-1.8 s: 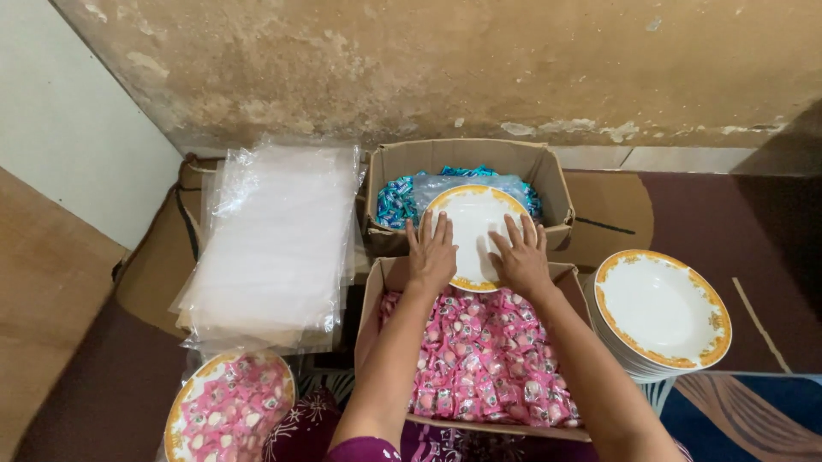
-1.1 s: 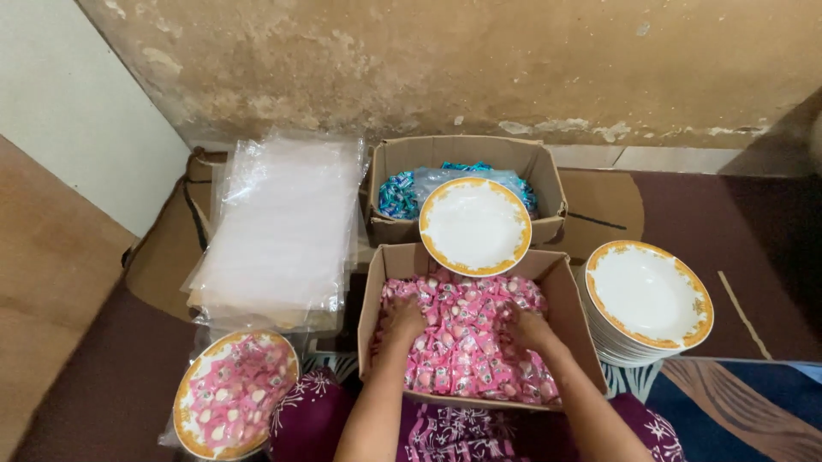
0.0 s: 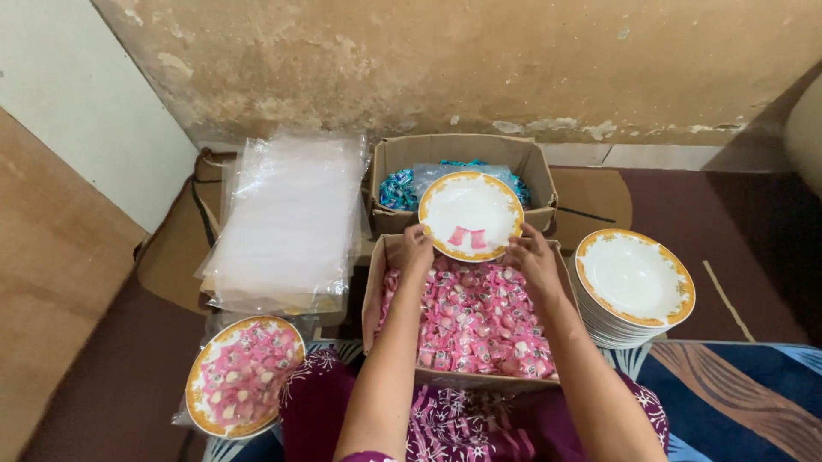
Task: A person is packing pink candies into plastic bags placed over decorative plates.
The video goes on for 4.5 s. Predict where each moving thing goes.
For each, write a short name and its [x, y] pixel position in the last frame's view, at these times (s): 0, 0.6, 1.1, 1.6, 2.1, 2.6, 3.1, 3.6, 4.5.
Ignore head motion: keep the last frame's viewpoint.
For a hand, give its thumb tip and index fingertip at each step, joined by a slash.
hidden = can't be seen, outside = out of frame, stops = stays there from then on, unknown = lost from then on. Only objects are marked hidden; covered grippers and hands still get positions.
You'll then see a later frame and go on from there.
pink wrapped candy: hidden [508, 319] [521, 315] [469, 215] stops
left hand: [430, 236]/[423, 227] [435, 319]/[442, 312] [414, 302]/[413, 289] [442, 236]/[429, 225] [436, 328]/[441, 324] [431, 328]/[435, 310] [435, 295]/[437, 286] [434, 270]/[435, 264] [424, 322]/[425, 322]
right hand: [509, 247]/[522, 225] [501, 327]/[497, 318] [512, 317]/[515, 310] [505, 243]/[511, 233] [501, 332]/[493, 324] [499, 333]/[498, 324] [517, 296]/[515, 289] [502, 270]/[500, 267] [508, 312]/[509, 303]

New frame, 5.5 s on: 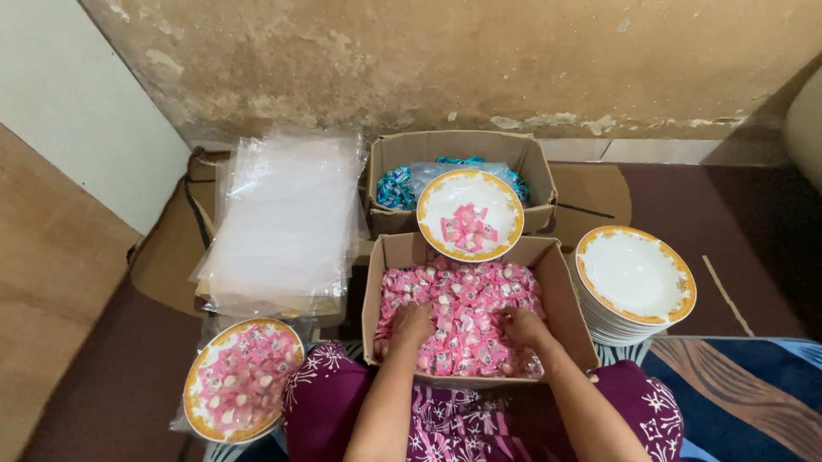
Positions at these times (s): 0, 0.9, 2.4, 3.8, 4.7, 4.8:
left hand: [427, 326]/[433, 311] [431, 263]/[430, 255] [428, 318]/[430, 308] [431, 318]/[434, 301] [444, 221]/[424, 211] [432, 245]/[427, 234]
right hand: [499, 326]/[495, 320] [466, 247]/[462, 239] [491, 342]/[488, 329] [492, 324]/[489, 309] [497, 215]/[498, 207] [477, 236]/[473, 229]

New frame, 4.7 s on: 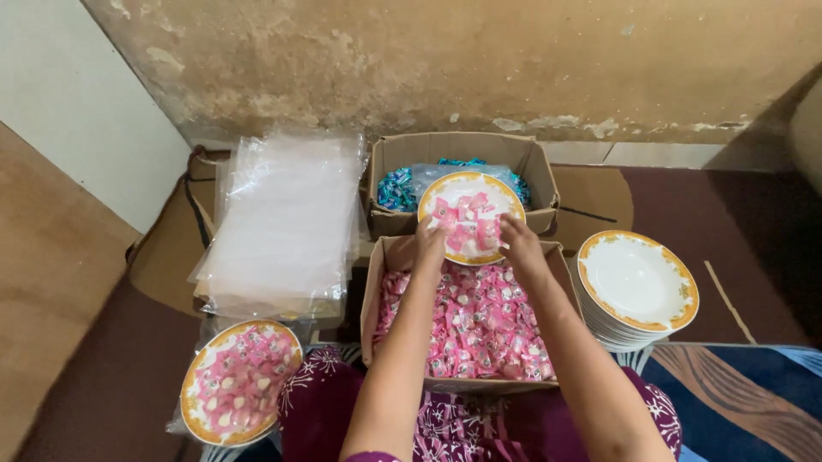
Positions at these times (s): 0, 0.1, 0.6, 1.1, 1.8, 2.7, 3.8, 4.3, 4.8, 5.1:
left hand: [448, 227]/[428, 215] [435, 250]/[430, 239] [428, 304]/[431, 295] [431, 309]/[425, 298] [425, 314]/[430, 307] [456, 235]/[444, 220] [415, 307]/[418, 293] [446, 216]/[434, 206] [418, 291]/[423, 284] [421, 296]/[425, 290]
right hand: [502, 221]/[504, 213] [481, 242]/[477, 235] [450, 235]/[450, 231] [469, 244]/[463, 240] [498, 322]/[491, 306] [501, 228]/[509, 224] [502, 313]/[496, 306] [504, 220]/[511, 210] [452, 244]/[455, 241] [468, 238]/[462, 230]

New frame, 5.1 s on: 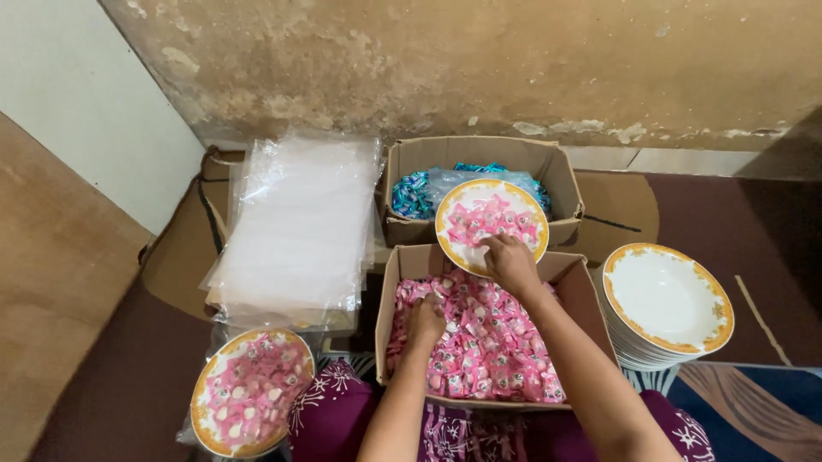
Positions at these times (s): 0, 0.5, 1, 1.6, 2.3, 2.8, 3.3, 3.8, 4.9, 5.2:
left hand: [438, 311]/[441, 305] [449, 345]/[456, 334] [426, 308]/[421, 295] [439, 295]/[436, 281] [439, 313]/[432, 305] [469, 238]/[450, 222] [443, 339]/[453, 325] [430, 310]/[433, 308] [442, 298]/[446, 288] [440, 297]/[445, 288]
right hand: [489, 254]/[482, 245] [506, 346]/[504, 340] [543, 312]/[539, 306] [536, 300]/[532, 292] [512, 325]/[514, 334] [544, 222]/[551, 220] [517, 338]/[510, 329] [523, 312]/[522, 308] [463, 236]/[464, 224] [465, 242]/[463, 230]

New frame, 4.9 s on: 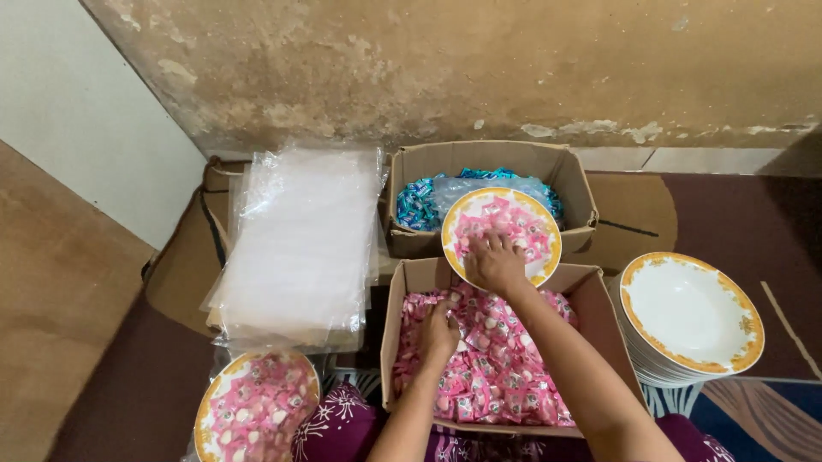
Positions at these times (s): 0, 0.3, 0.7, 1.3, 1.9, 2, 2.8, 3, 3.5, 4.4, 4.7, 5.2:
left hand: [450, 322]/[455, 311] [449, 321]/[453, 311] [447, 328]/[449, 318] [465, 371]/[466, 358] [446, 301]/[447, 301] [465, 267]/[464, 266] [464, 355]/[462, 346] [443, 339]/[451, 337] [458, 288]/[454, 276] [454, 357]/[461, 346] [441, 337]/[446, 329] [463, 259]/[459, 237]
right hand: [471, 257]/[471, 243] [473, 263]/[471, 250] [534, 281]/[522, 276] [524, 388]/[523, 371] [569, 305]/[559, 295] [558, 261]/[552, 254] [541, 369]/[531, 353] [547, 360]/[539, 351] [567, 288]/[564, 281] [539, 369]/[530, 348] [541, 346]/[537, 331] [530, 272]/[529, 246]

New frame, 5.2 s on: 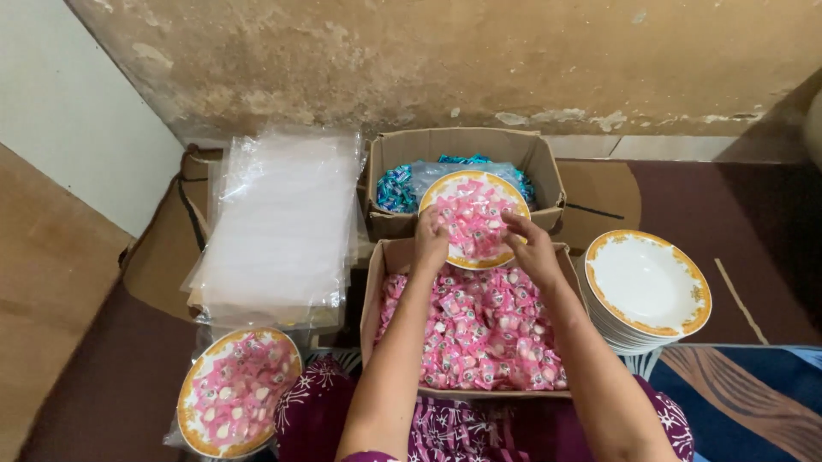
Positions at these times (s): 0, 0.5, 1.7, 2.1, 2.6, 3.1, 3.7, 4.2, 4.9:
left hand: [441, 229]/[437, 208] [416, 280]/[420, 271] [432, 328]/[441, 313] [416, 307]/[418, 309] [451, 222]/[437, 212] [439, 328]/[443, 314] [433, 310]/[427, 296] [449, 222]/[434, 204] [432, 329]/[440, 319]
right hand: [501, 238]/[501, 215] [455, 235]/[453, 218] [497, 331]/[489, 315] [518, 312]/[513, 301] [534, 214]/[545, 211] [498, 335]/[491, 323] [515, 318]/[510, 309] [520, 230]/[529, 212] [493, 341]/[490, 328]

